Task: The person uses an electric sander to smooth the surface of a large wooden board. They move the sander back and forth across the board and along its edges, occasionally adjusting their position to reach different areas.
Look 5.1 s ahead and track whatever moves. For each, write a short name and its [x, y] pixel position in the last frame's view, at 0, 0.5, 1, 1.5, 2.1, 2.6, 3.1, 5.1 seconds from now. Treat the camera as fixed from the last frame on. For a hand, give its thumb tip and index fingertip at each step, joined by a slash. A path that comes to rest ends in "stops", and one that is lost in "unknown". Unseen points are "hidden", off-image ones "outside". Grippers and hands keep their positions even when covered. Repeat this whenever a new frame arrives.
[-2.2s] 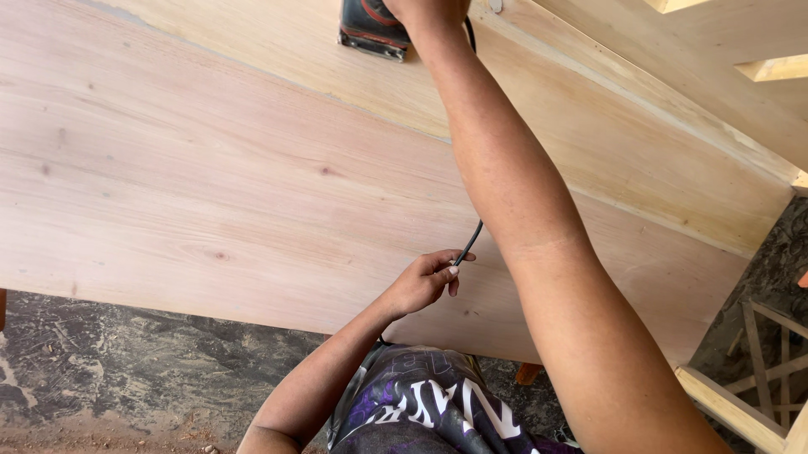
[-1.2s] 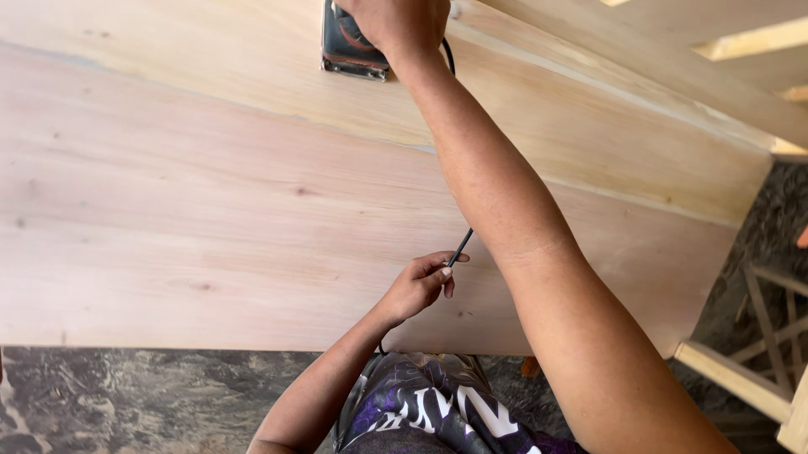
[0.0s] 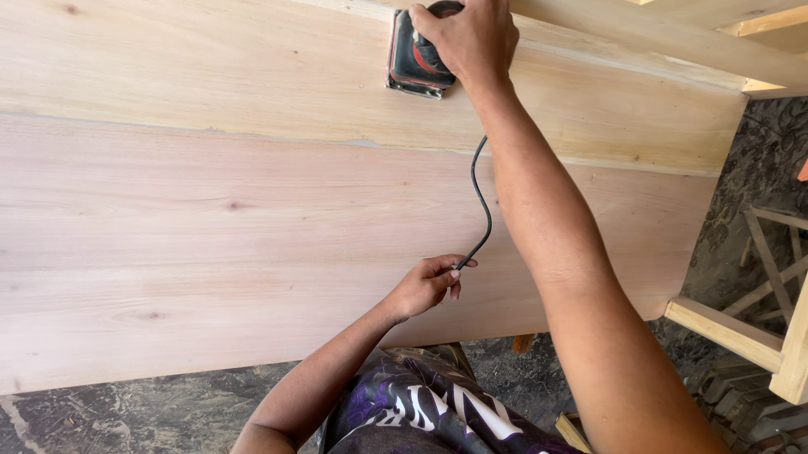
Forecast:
black and red electric sander: [423, 50] [433, 55] [466, 59] [376, 43] [382, 51] [530, 77] [519, 69] hidden
black power cord: [482, 202] [485, 203] [499, 205] [462, 240] [460, 248] [522, 213] [518, 213] [570, 228]
left hand: [456, 270]/[473, 266] [456, 270]/[473, 268] [466, 269]/[482, 267] [445, 260]/[463, 256] [445, 264]/[464, 258] [482, 274]/[496, 273] [482, 273]/[498, 272] [522, 285]/[533, 282]
right hand: [419, 10]/[456, 1] [430, 17]/[458, 16] [468, 20]/[495, 23] outside [359, 4]/[395, 7] [550, 33]/[572, 45] [542, 18]/[556, 41] unknown

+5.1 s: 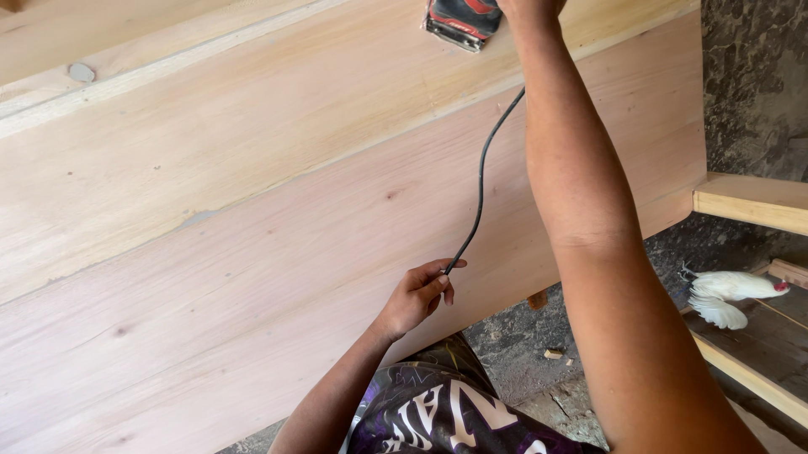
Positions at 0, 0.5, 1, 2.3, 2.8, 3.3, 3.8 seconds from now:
black and red electric sander: hidden hidden [341, 19] hidden hidden hidden outside
black power cord: [481, 183] [473, 178] [421, 202] [548, 146] [592, 121] [563, 114] [517, 142]
left hand: [445, 276]/[463, 263] [442, 271]/[462, 259] [405, 290]/[426, 278] [501, 248]/[516, 232] [523, 229]/[535, 211] [507, 243]/[519, 224] [472, 273]/[488, 252]

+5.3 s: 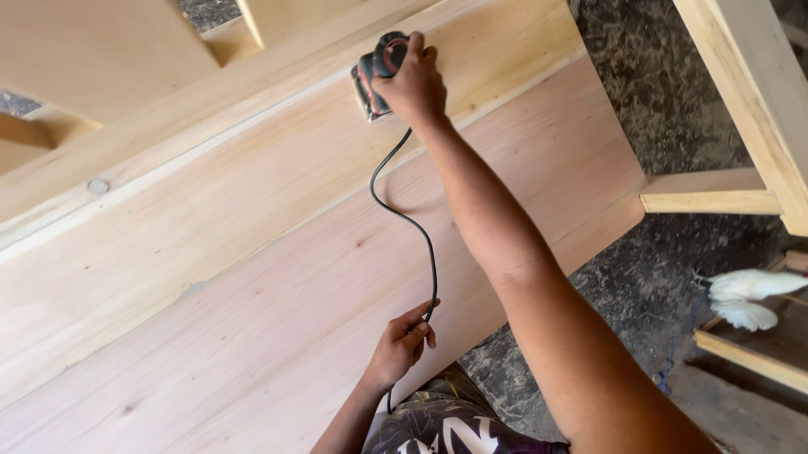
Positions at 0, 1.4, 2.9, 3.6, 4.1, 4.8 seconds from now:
black and red electric sander: [383, 73] [561, 4] [510, 22] [343, 109] [228, 196] [80, 321]
black power cord: [410, 221] [581, 132] [550, 154] [435, 220] [324, 291] [165, 417]
left hand: [423, 323]/[436, 301] [546, 228]/[559, 217] [521, 254]/[534, 240] [461, 310]/[474, 286] [386, 368]/[396, 340] [292, 443]/[295, 412]
right hand: [377, 77]/[414, 36] outside [512, 22]/outside [347, 111]/[354, 54] [229, 198]/[216, 143] [85, 331]/[49, 275]

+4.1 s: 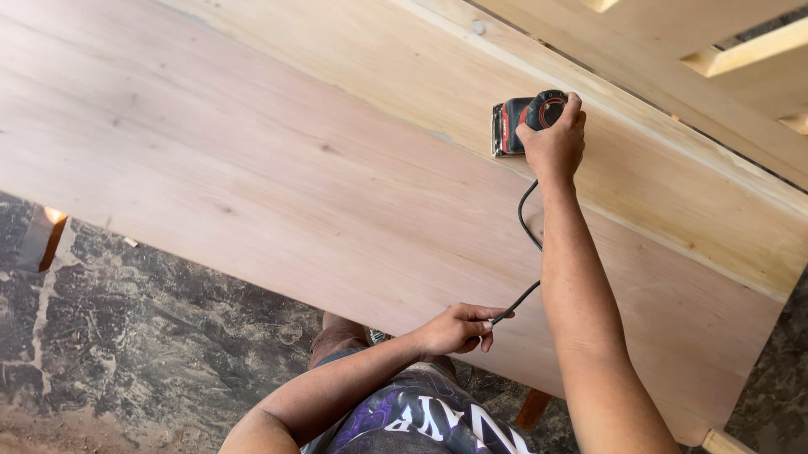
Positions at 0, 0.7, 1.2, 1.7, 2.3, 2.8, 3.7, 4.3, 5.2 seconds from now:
black and red electric sander: [524, 124] [373, 81] [394, 149] [398, 224] [266, 193] [195, 200] [206, 194] [112, 168] [51, 126]
black power cord: [533, 237] [388, 184] [406, 249] [407, 303] [341, 306] [330, 292] [154, 236] stops
left hand: [489, 324]/[511, 317] [386, 292]/[409, 278] [385, 343]/[412, 328] [393, 398]/[416, 384] [281, 377]/[310, 362] [238, 343]/[261, 333] [210, 197]/[193, 159] [111, 167]/[100, 130] [36, 114]/[58, 120]
right hand: [524, 126]/[569, 93] [368, 88]/[409, 42] [394, 154]/[434, 114] [394, 231]/[432, 197] [267, 202]/[297, 162] [199, 216]/[218, 166] [221, 191]/[232, 167] [123, 167]/[120, 136] [42, 124]/[51, 120]

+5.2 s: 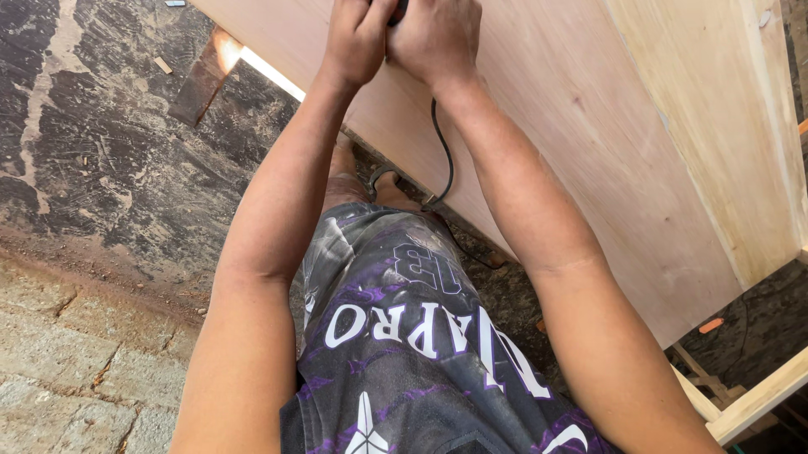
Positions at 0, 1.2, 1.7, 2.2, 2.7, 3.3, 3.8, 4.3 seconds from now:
black and red electric sander: [396, 10] [441, 17] [416, 20] [495, 178] [506, 210] [354, 73] [297, 31] outside
left hand: outside [445, 20]/outside [415, 21]/outside [506, 189]/[513, 153] [517, 224]/[523, 187] [374, 47]/[378, 23] unknown
right hand: [391, 6]/[403, 4] [438, 20]/outside [413, 23]/outside [496, 182]/[511, 159] [496, 219]/[517, 193] [340, 94]/[352, 35] unknown

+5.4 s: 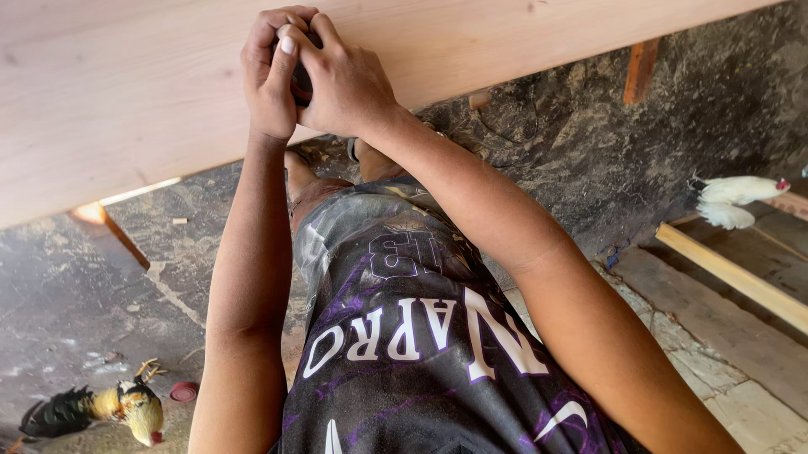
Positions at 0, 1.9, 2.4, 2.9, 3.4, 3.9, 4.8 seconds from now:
black and red electric sander: [303, 69] hidden outside outside outside outside outside
black power cord: hidden [564, 79] [663, 53] [681, 16] outside outside outside
left hand: [293, 37]/[305, 27] [553, 150]/[535, 165] [660, 109]/[634, 131] [685, 76]/[657, 102] [720, 1]/[700, 31] outside outside

